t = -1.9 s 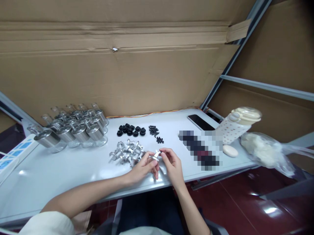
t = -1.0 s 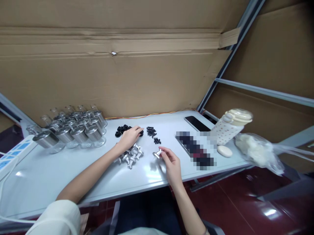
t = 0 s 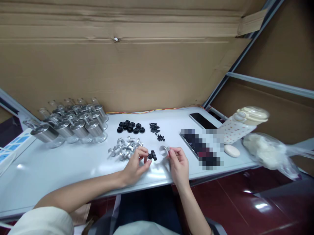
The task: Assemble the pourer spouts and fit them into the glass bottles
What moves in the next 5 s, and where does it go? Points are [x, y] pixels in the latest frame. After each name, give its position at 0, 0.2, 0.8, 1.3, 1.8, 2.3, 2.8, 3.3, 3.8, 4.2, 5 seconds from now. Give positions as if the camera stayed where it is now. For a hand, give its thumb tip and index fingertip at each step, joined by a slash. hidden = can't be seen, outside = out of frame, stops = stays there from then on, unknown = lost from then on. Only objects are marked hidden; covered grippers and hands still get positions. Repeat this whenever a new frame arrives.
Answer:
silver metal pourer spout: [164, 151] [160, 153] [159, 153] [162, 157] [162, 159] [160, 158] [159, 161] [157, 157] [158, 159] [158, 159] [156, 157]
black ribbed stopper: [153, 155] [153, 157] [153, 154] [157, 159] [157, 160] [155, 159] [156, 162] [154, 158] [156, 161] stops
left hand: [149, 160]/[146, 158] [149, 161]/[147, 158] [148, 158]/[149, 153] [152, 162]/[154, 159] [153, 163]/[154, 160] [152, 163]/[153, 161] [153, 166]/[155, 165] [150, 161]/[154, 154] [155, 167]/[161, 155] [155, 168]/[157, 162] [153, 160]/[154, 155]
right hand: [170, 150]/[169, 151] [166, 152]/[165, 153] [164, 155]/[165, 149] [163, 156]/[162, 156] [162, 157]/[161, 158] [160, 158]/[161, 158] [158, 158]/[159, 159] [158, 157]/[156, 162] [157, 159]/[152, 163] [158, 160]/[152, 164] [156, 162]/[151, 155]

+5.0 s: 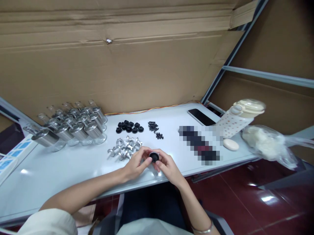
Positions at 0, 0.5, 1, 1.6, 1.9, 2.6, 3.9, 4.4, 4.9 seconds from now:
left hand: [151, 158]/[152, 153] [152, 162]/[151, 155] [150, 164]/[150, 159] [149, 165]/[148, 161] [149, 165]/[147, 162] [152, 163]/[154, 153] [152, 162]/[156, 153] [152, 164]/[158, 156] [152, 164]/[157, 155]
right hand: [154, 160]/[149, 154] [153, 161]/[150, 155] [153, 162]/[150, 155] [152, 165]/[151, 159] [152, 165]/[151, 160] [153, 161]/[154, 156] [162, 147]/[159, 145] [161, 129]/[157, 128] [163, 129]/[160, 130]

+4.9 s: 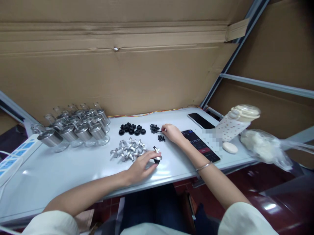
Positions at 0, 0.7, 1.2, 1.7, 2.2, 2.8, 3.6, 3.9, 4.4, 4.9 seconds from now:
black spout flip cap: [161, 131] [156, 145] [158, 145] [157, 146] [158, 147] [157, 146] [154, 144] [154, 144] [155, 147] [152, 146]
left hand: [155, 165]/[161, 156] [157, 163]/[153, 145] [157, 163]/[155, 145] [157, 163]/[155, 145] [156, 163]/[156, 144] [155, 162]/[155, 143] [154, 159]/[152, 141] [153, 159]/[151, 140] [154, 162]/[153, 144] [154, 160]/[150, 144]
right hand: [165, 131]/[162, 132] [162, 149]/[160, 146] [163, 150]/[160, 148] [162, 151]/[159, 149] [163, 151]/[159, 149] [162, 151]/[159, 149] [156, 156]/[156, 144] [152, 159]/[155, 145] [155, 158]/[156, 150] [156, 157]/[159, 148]

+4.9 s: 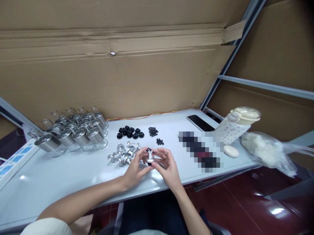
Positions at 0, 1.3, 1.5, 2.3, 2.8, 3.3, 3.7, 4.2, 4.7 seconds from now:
silver metal pourer spout: [150, 157] [166, 151] [167, 151] [168, 146] [153, 142] [152, 142] [152, 143] [151, 145] [150, 150]
black ribbed stopper: [150, 164] [164, 156] [165, 157] [167, 154] [152, 152] [152, 151] [151, 151] [150, 153] hidden
black spout flip cap: [149, 150] [169, 145] [169, 145] [171, 141] [154, 134] [154, 134] [152, 133] [152, 136] [152, 145]
glass bottle with steel sleeve: [97, 137] [91, 141] [107, 157] [152, 164] [150, 165] stops
left hand: [151, 165]/[148, 149] [86, 131]/[88, 124] [97, 148]/[108, 135] [150, 158]/[157, 149] [156, 166]/[158, 157] [158, 165]/[157, 157] [159, 163]/[156, 157] [159, 164]/[160, 159] [160, 163]/[156, 161]
right hand: [152, 163]/[156, 153] [168, 153]/[171, 145] [168, 153]/[171, 146] [172, 153]/[166, 147] [148, 156]/[147, 142] [148, 158]/[146, 144] [148, 158]/[146, 145] [147, 158]/[143, 147] [149, 158]/[144, 153]

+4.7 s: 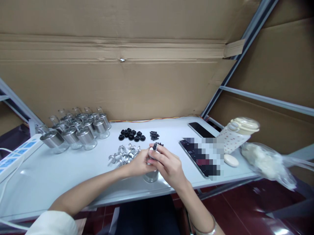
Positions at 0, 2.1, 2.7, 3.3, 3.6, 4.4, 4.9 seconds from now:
silver metal pourer spout: [153, 151] [94, 122] stops
black spout flip cap: [155, 147] [90, 118] hidden hidden hidden hidden hidden
glass bottle with steel sleeve: [151, 169] [99, 137] stops
silver metal pourer spout: hidden [136, 149] [137, 148] [153, 155] [161, 158] [155, 155] [155, 157]
left hand: [161, 166]/[158, 164] [101, 128]/[97, 124] [136, 150]/[138, 147] [153, 159]/[150, 159] [162, 164]/[158, 163] [157, 156]/[154, 160] [151, 155]/[152, 162]
right hand: [151, 159]/[146, 154] [156, 162]/[154, 156] [153, 163]/[151, 157] [156, 155]/[156, 151] [163, 155]/[165, 157] [168, 150]/[166, 146] [166, 152]/[164, 148]

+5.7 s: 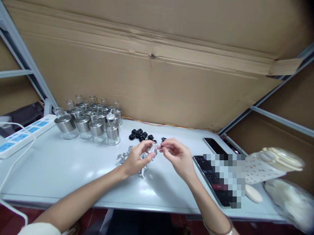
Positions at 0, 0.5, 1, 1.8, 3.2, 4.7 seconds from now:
silver metal pourer spout: [155, 149] [142, 141] [139, 137] [98, 107] stops
tiny black plug: [160, 146] [145, 138] hidden hidden hidden hidden
left hand: [154, 153]/[154, 147] [144, 139]/[145, 140] [137, 135]/[141, 132] [99, 105]/[97, 102] [101, 108]/[95, 105] [101, 106]/[97, 103]
right hand: [164, 148]/[162, 147] [148, 138]/[148, 134] [148, 130]/[151, 124] [201, 134]/[209, 135] [198, 136]/[207, 133] [195, 135]/[197, 129]

